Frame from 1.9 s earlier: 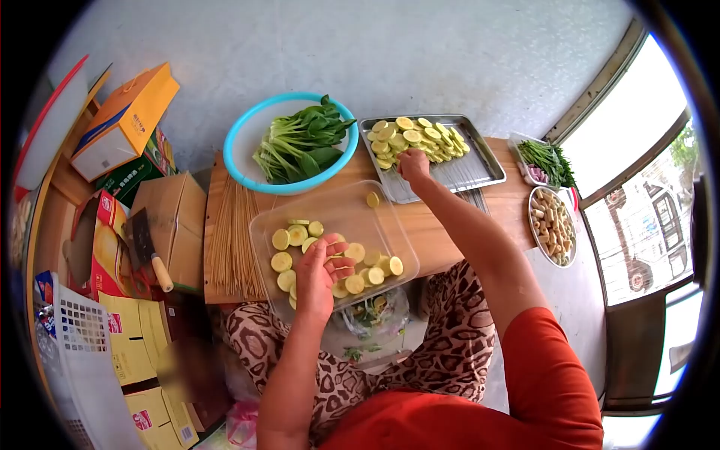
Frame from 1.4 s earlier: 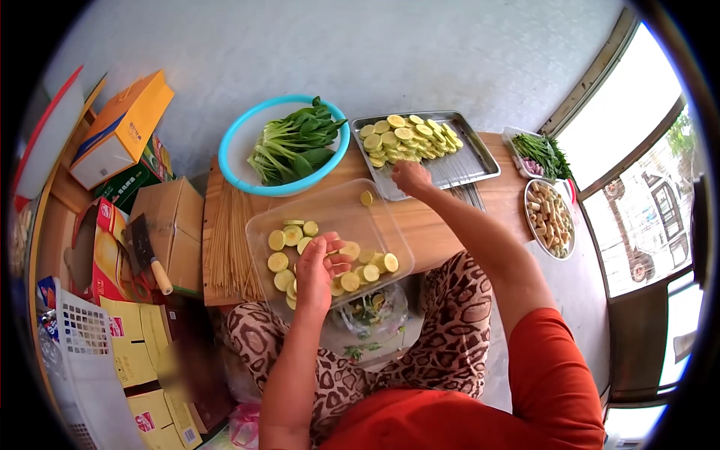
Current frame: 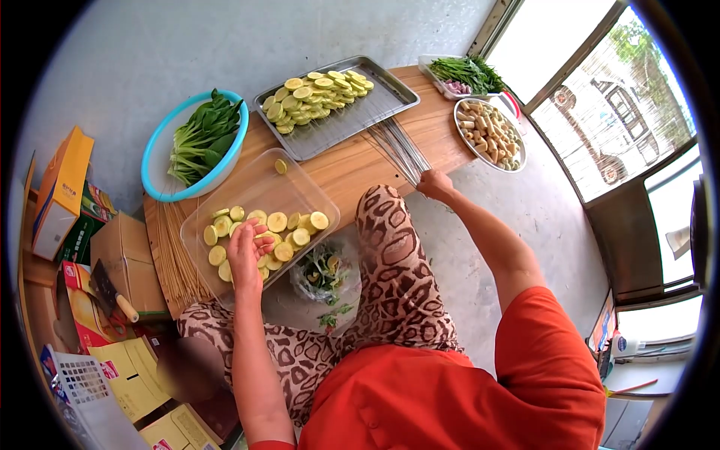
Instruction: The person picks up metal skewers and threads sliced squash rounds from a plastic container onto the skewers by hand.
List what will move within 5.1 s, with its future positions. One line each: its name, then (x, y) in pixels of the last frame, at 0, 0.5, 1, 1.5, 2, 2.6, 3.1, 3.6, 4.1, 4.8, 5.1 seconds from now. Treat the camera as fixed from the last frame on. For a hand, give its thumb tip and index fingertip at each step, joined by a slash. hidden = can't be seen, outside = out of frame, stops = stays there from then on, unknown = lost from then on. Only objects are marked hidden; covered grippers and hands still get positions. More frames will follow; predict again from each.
thin metal skewer: (407, 160) (372, 207) (308, 292) (315, 211) (329, 218) (325, 211) (310, 197) (293, 236) (283, 267) stops
right hand: (422, 187)/(424, 188) (382, 227)/(385, 231) (318, 292)/(321, 293) (305, 184)/(300, 191) (312, 182)/(306, 189) (311, 190)/(305, 196) (309, 196)/(305, 202) (295, 223)/(287, 230) (281, 263)/(275, 273) stops

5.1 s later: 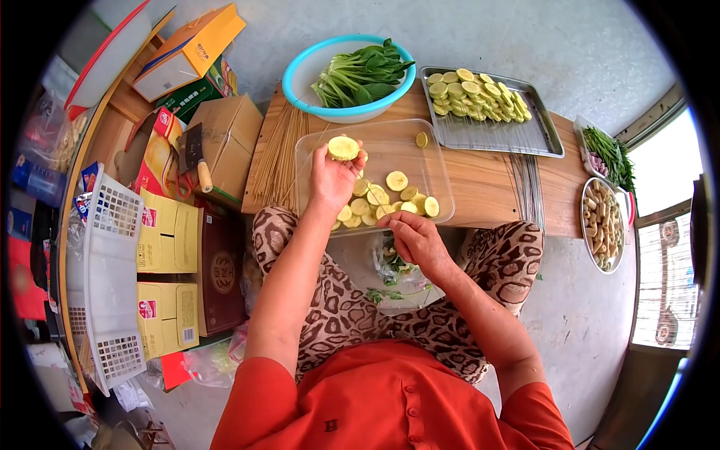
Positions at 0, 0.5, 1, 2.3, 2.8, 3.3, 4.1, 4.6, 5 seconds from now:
thin metal skewer: (393, 232) (393, 231) (391, 227) (383, 221) (379, 221) (377, 222) (432, 204) (436, 214) (404, 234)
large yellow squash slice: (343, 148) (348, 150) (355, 155) (363, 158) (366, 157) (361, 157) (427, 140) (428, 151) (374, 179)
left hand: (326, 143)/(346, 138) (330, 146)/(349, 138) (338, 149)/(360, 143) (349, 152)/(371, 138) (349, 151)/(374, 138) (345, 151)/(369, 137) (367, 164)/(371, 155) (390, 171)/(400, 173) (358, 153)/(389, 159)
right hand: (395, 222)/(381, 228) (394, 221)/(380, 228) (390, 214)/(377, 220) (411, 189)/(399, 181) (452, 400)/(401, 401) (438, 312)/(396, 317) (432, 193)/(424, 193) (437, 203)/(432, 205) (398, 226)/(398, 228)

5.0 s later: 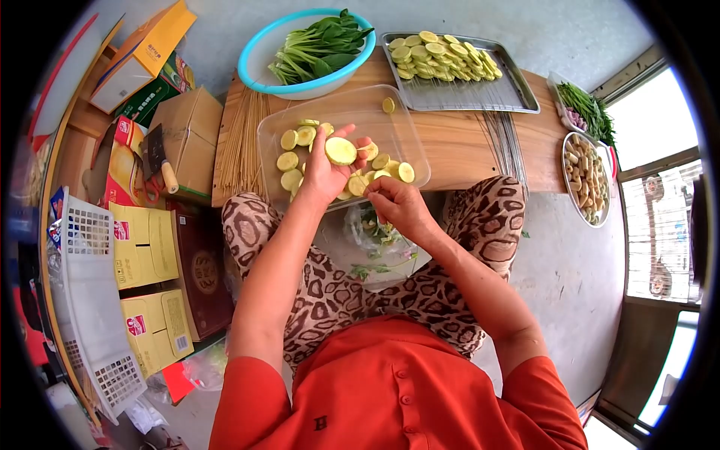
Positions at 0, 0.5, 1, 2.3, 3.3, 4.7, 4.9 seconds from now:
thin metal skewer: (379, 205) (366, 200) (363, 212) (364, 196) (418, 180) (376, 211) (375, 210)
large yellow squash slice: (340, 151) (321, 144) (298, 137) (329, 141) (402, 117) (345, 163) (344, 161)
yellow squash slice: hidden hidden hidden hidden (321, 147) (307, 124) (306, 123)
left hand: (320, 126)/(355, 128) (298, 128)/(334, 124) (270, 129)/(305, 115) (306, 122)/(343, 122) (329, 166)/(338, 153) (293, 124)/(312, 115) (293, 124)/(312, 115)
right hand: (371, 197)/(372, 199) (361, 197)/(362, 195) (368, 212)/(367, 212) (357, 188)/(354, 192) (420, 168)/(412, 171) (381, 204)/(376, 210) unknown

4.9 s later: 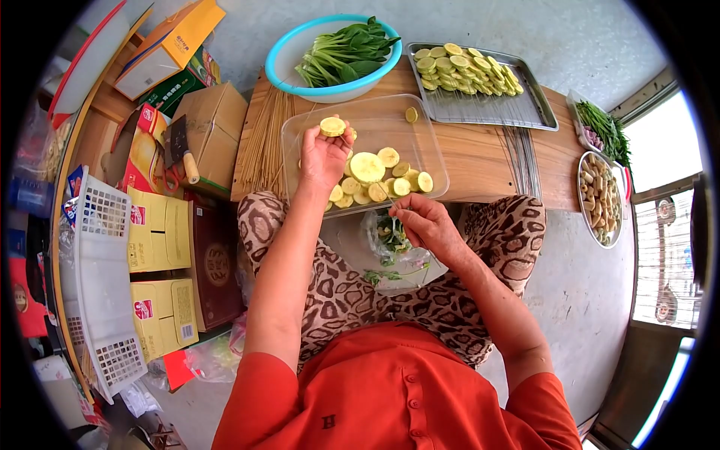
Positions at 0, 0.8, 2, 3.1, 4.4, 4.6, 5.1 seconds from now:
thin metal skewer: (394, 215) (393, 212) (389, 208) (471, 152) hidden hidden hidden
large yellow squash slice: (367, 166) (368, 160) (366, 157) (430, 98) (460, 62) stops
yellow squash slice: (332, 126) (348, 131) (353, 131) (411, 79) (454, 50) stops
left hand: (319, 125)/(338, 118) (333, 127)/(353, 121) (338, 127)/(357, 121) (346, 132)/(358, 131) (386, 141)/(395, 144) (392, 148)/(399, 149) (392, 156)/(398, 156)

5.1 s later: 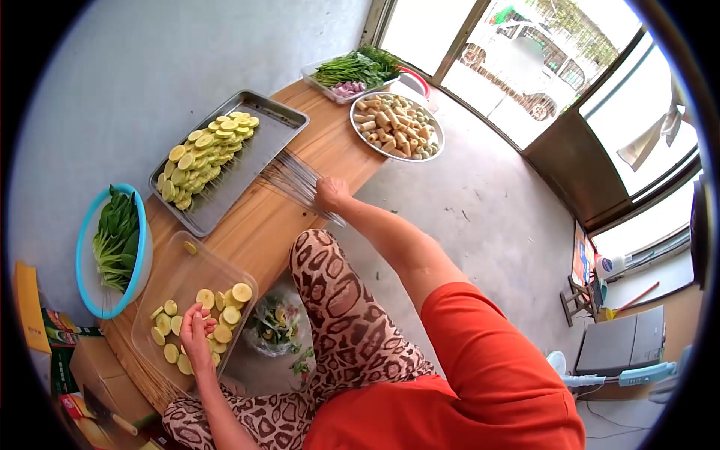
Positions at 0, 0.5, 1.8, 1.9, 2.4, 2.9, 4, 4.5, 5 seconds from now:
thin metal skewer: hidden hidden (252, 364) (245, 368) (224, 282) (222, 266) (229, 272) stops
left hand: (196, 312)/(201, 305) (202, 313)/(206, 306) (157, 332)/(165, 323) (163, 330)/(171, 323) (187, 313)/(194, 307) (192, 253)/(181, 247) (190, 316)/(188, 310) (165, 320)/(156, 308) (194, 320)/(191, 320)
right hand: (321, 196)/(323, 193) (320, 200)/(319, 198) (248, 362)/(256, 362) (242, 367)/(247, 366) (209, 263)/(207, 268) (209, 241)/(206, 247) (213, 242)/(210, 248) (212, 245)/(209, 251) (210, 249)/(208, 255)

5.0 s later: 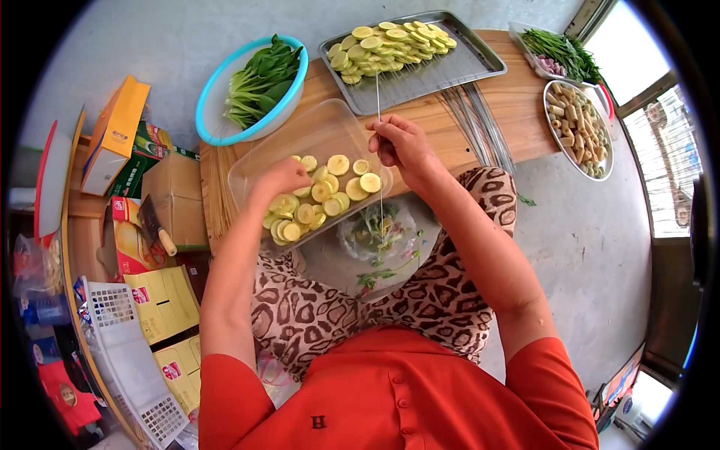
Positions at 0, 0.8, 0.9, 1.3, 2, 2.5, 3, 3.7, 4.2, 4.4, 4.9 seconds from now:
thin metal skewer: (380, 157) (370, 176) (365, 178) (355, 193) (333, 226) (330, 228) (329, 227) stops
yellow squash slice: hidden (325, 153) (304, 152) (250, 168) (260, 164) (263, 165) (263, 166) (263, 168) (277, 168) (278, 169) (285, 171)
left hand: (309, 183)/(304, 182) (322, 154)/(322, 139) (294, 151)/(303, 138) (234, 171)/(251, 157) (244, 168)/(261, 151) (247, 170)/(263, 152) unknown
right hand: (378, 123)/(371, 128) (362, 137)/(359, 143) (359, 143)/(357, 149) (346, 184)/(337, 189) (313, 209)/(304, 215) (308, 208)/(300, 215) (307, 208)/(299, 214) (309, 208)/(300, 213) (307, 202)/(298, 208) (306, 201)/(298, 206) (302, 193)/(297, 200)

